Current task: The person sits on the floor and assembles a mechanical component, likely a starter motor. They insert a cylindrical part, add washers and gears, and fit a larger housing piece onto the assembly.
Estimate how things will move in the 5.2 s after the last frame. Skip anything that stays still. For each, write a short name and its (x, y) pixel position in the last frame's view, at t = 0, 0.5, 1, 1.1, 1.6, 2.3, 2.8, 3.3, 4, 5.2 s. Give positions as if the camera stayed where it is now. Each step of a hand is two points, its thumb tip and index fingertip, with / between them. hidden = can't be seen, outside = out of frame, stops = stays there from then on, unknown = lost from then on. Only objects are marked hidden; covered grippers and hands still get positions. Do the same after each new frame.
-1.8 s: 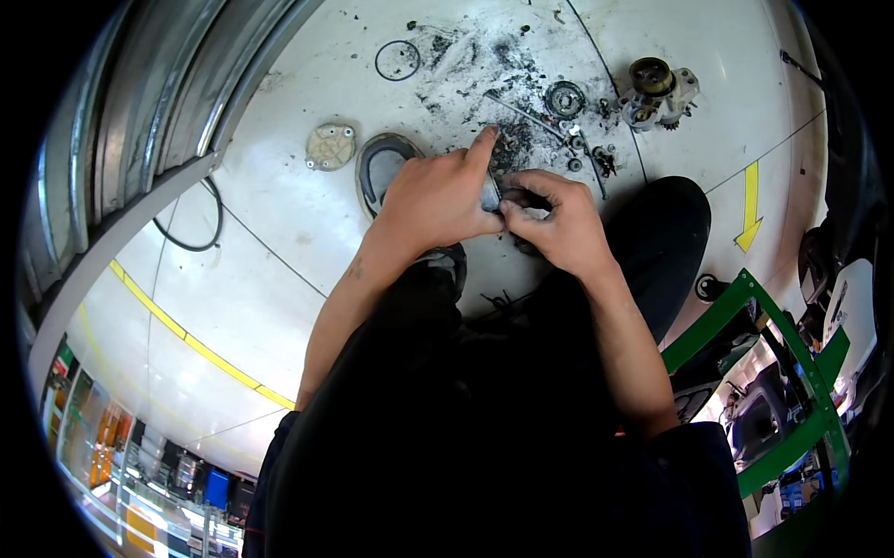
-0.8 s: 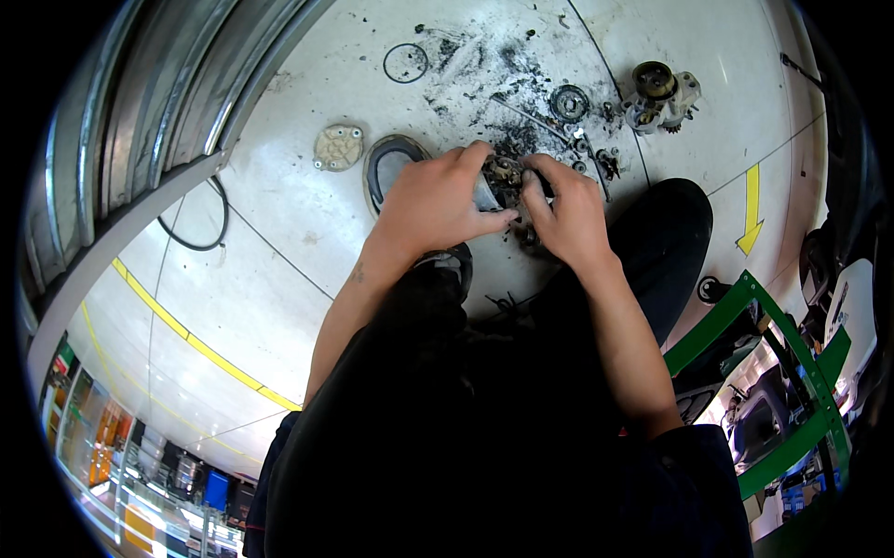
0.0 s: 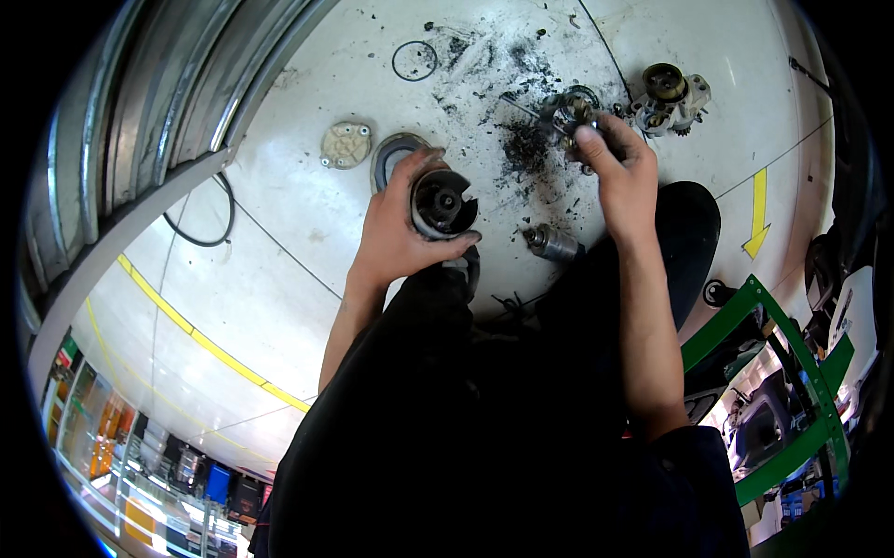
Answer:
grey cylindrical motor housing: (441, 204) (415, 200) (458, 184) (469, 191) (425, 198) (456, 190) (464, 199) (465, 192) (465, 192) (473, 208)
round metal brush holder plate: (574, 116) (598, 18) stops
brush holder with terminal tab: (620, 162) (622, 161) (628, 156) (614, 150) (528, 155) (527, 142) (494, 149) (516, 102) (533, 107) (492, 153)
left hand: (474, 240)/(431, 151) (404, 140)/(434, 159) (437, 125)/(466, 146) (454, 153)/(455, 144) (356, 140)/(443, 137) (408, 118)/(479, 135) (433, 127)/(479, 136) (432, 125)/(485, 140) (428, 121)/(484, 137) (456, 142)/(489, 134)
right hand: (578, 130)/(581, 117) (617, 172)/(636, 139) (654, 147)/(621, 138) (643, 141)/(605, 132) (551, 122)/(520, 128) (530, 147)/(539, 123) (496, 170)/(507, 139) (539, 136)/(550, 113) (532, 118)/(532, 89) (513, 157)/(502, 156)

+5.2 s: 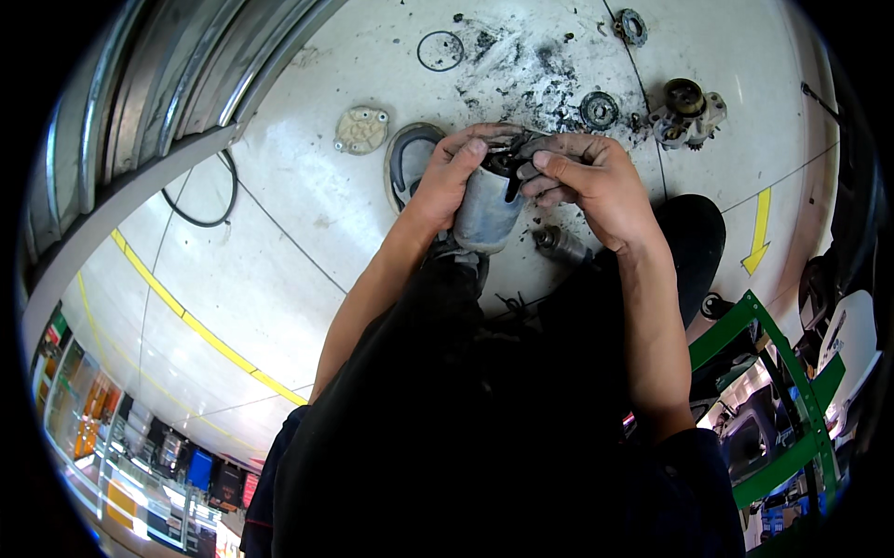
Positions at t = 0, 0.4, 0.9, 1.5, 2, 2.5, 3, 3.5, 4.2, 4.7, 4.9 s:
grey cylindrical motor housing: (490, 204) (483, 194) (496, 200) (495, 200) (493, 200) (491, 198) (519, 164) (495, 163) (494, 166) (497, 161) (481, 164)
brush holder with terminal tab: (518, 149) (511, 136) (520, 150) (520, 152) (516, 149) (518, 149) (522, 160) (496, 160) (496, 164) (497, 161) (482, 164)
left hand: (482, 135)/(511, 131) (455, 121)/(497, 121) (494, 162)/(513, 119) (501, 154)/(517, 126) (483, 145)/(513, 128) (480, 151)/(512, 126) (535, 205)/(528, 120) (489, 198)/(487, 126) (472, 183)/(468, 167) (477, 170)/(471, 157) (467, 171)/(474, 128)
right hand: (539, 156)/(526, 153) (535, 154)/(539, 127) (545, 169)/(546, 152) (547, 180)/(544, 162) (542, 175)/(540, 159) (533, 184)/(532, 165) (565, 209)/(556, 185) (526, 187)/(534, 157) (536, 198)/(517, 176) (542, 196)/(522, 182) (527, 198)/(515, 190)

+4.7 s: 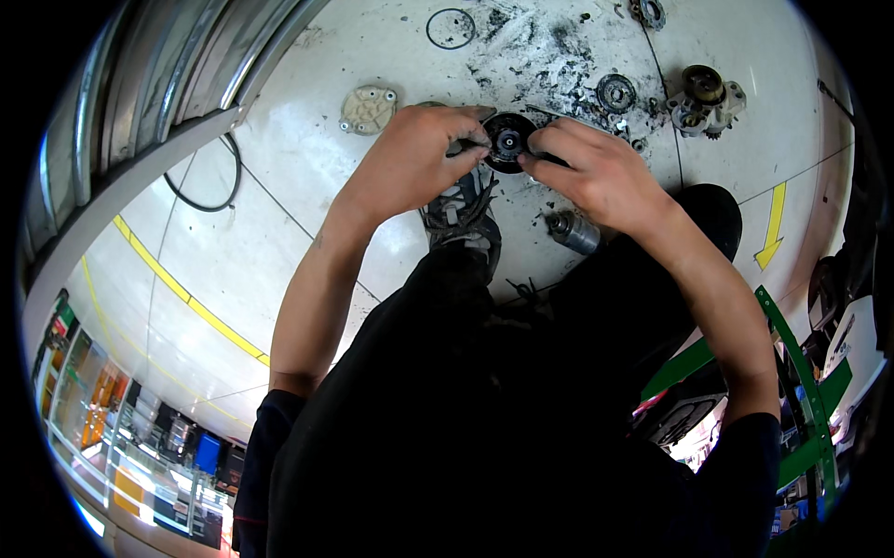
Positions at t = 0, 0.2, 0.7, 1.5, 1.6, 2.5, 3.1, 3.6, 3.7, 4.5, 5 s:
grey cylindrical motor housing: (508, 142) (492, 145) (504, 145) (493, 143) (492, 143) (499, 147) (497, 143) (499, 141) (497, 140) (433, 135) (428, 124)
brush holder with terminal tab: (508, 142) (493, 145) (509, 155) (486, 154) (485, 154) (496, 159) (502, 149) (498, 143) (492, 142) hidden hidden
left hand: (487, 151)/(481, 137) (477, 152)/(485, 107) (507, 181)/(527, 138) (495, 173)/(484, 122) (495, 173)/(483, 121) (498, 157)/(496, 125) (481, 156)/(478, 134) (504, 167)/(482, 125) (504, 164)/(483, 126) (443, 141)/(424, 110) (444, 126)/(432, 100)
right hand: (555, 180)/(535, 165) (540, 181)/(528, 173) (532, 166)/(541, 150) (515, 166)/(518, 160) (515, 165)/(519, 160) (534, 132)/(525, 130) (520, 172)/(535, 144) (519, 179)/(524, 159) (526, 171)/(530, 147) (477, 162)/(473, 134) (472, 141)/(480, 132)

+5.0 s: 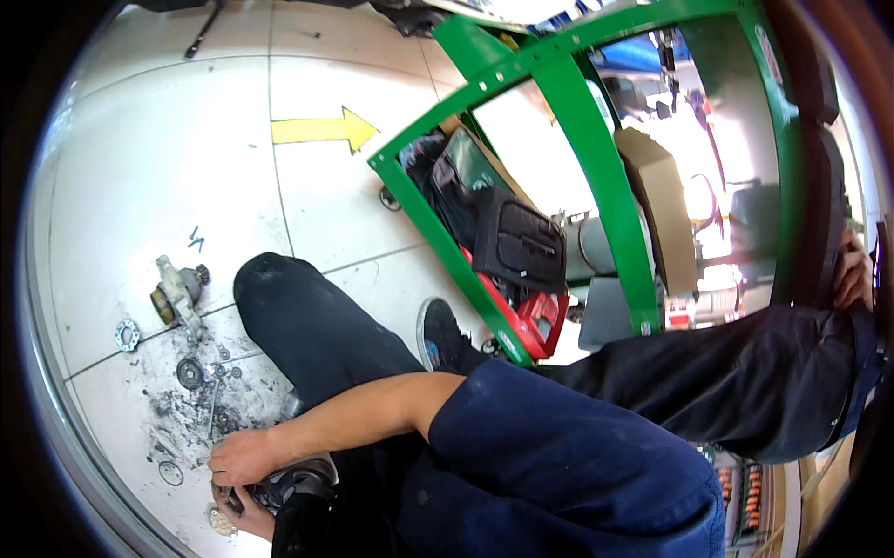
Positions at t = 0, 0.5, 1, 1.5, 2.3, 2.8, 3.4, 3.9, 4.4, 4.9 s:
grey cylindrical motor housing: (230, 491) (242, 467) (235, 463) (235, 466) (245, 467) (245, 471) (241, 471) (243, 470) (244, 471) (240, 527)
brush holder with terminal tab: hidden (240, 465) (248, 469) (250, 469) (256, 459) (247, 468) (242, 465) (242, 466) (240, 470) (210, 511)
left hand: (230, 484)/(216, 482) (254, 475)/(242, 478) (258, 477)/(246, 474) (263, 476)/(243, 475) (257, 465)/(237, 461) (254, 470)/(238, 461) (249, 464)/(233, 464) (247, 465)/(232, 461) (271, 466)/(218, 471) (202, 546)/(197, 494)
right hand: (233, 484)/(228, 476) (237, 454)/(234, 447) (239, 460)/(243, 451) (248, 459)/(246, 458) (255, 447)/(253, 439) (249, 470)/(241, 446) (246, 462)/(242, 447) (235, 454)/(242, 446) (226, 451)/(238, 456) (184, 487)/(172, 485)

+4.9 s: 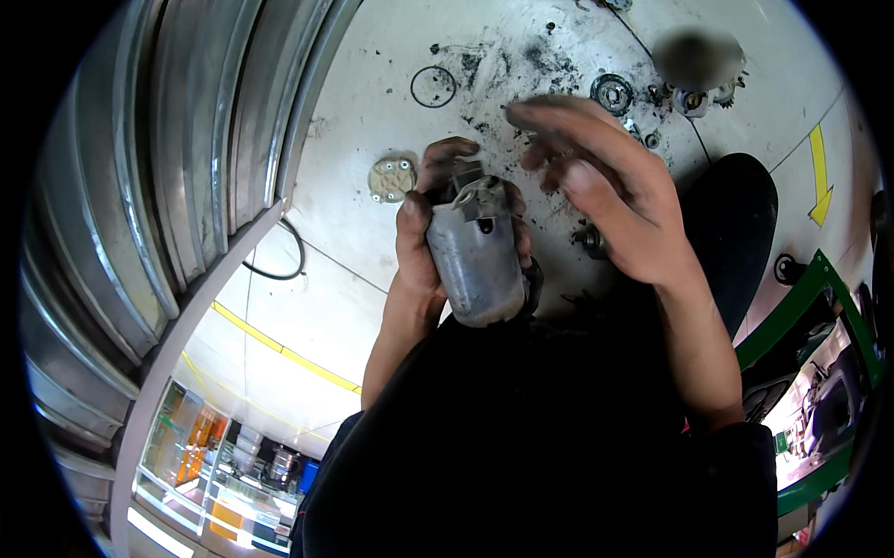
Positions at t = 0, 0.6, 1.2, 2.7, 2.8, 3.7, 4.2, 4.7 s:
grey cylindrical motor housing: (478, 257) (467, 299) (457, 256) (499, 201) (499, 199) (542, 194) stops
brush holder with terminal tab: (471, 191) (491, 234) (485, 251) (518, 199) (518, 196) (550, 194) stops
left hand: (388, 197)/(469, 151) (414, 191)/(511, 196) (503, 301)/(447, 227) (515, 208)/(511, 180) (513, 203)/(508, 174) (566, 217)/(543, 164) stops
right hand: (563, 165)/(522, 123) (506, 228)/(485, 215) (530, 265)/(512, 227) (534, 194)/(541, 192) (529, 190)/(535, 184) (575, 192)/(583, 182) (580, 180)/(581, 178) (583, 185)/(583, 189)

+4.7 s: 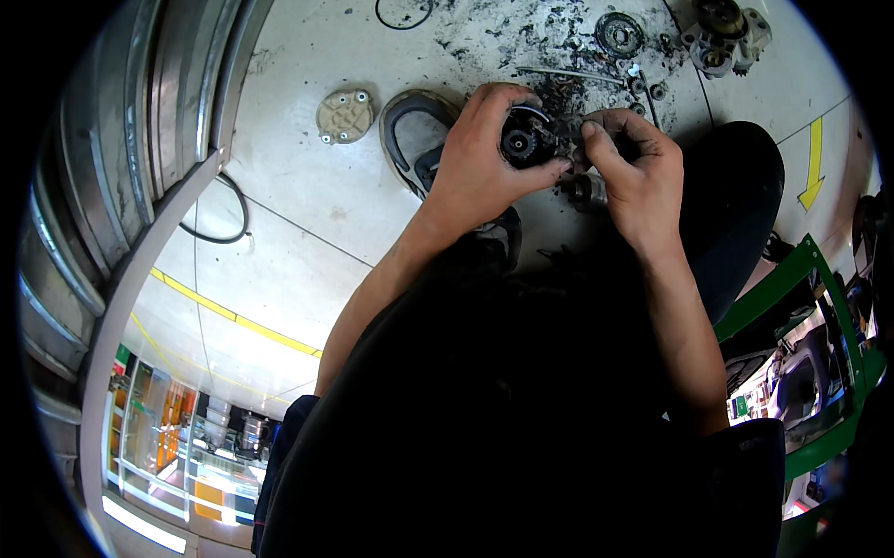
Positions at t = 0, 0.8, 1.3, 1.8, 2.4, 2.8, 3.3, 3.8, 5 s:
left hand: (555, 163)/(530, 99) (565, 180)/(554, 105) (572, 187)/(542, 101) (575, 186)/(539, 98) (572, 179)/(539, 97) (569, 179)/(535, 97) (571, 175)/(541, 101) (562, 147)/(536, 100) (564, 164)/(547, 110)
right hand: (585, 127)/(583, 132) (579, 134)/(586, 126) (593, 131)/(580, 125) (595, 135)/(588, 127) (581, 142)/(581, 138) (574, 142)/(573, 141) (570, 135)/(568, 138) (564, 132)/(563, 135) (580, 149)/(585, 144)

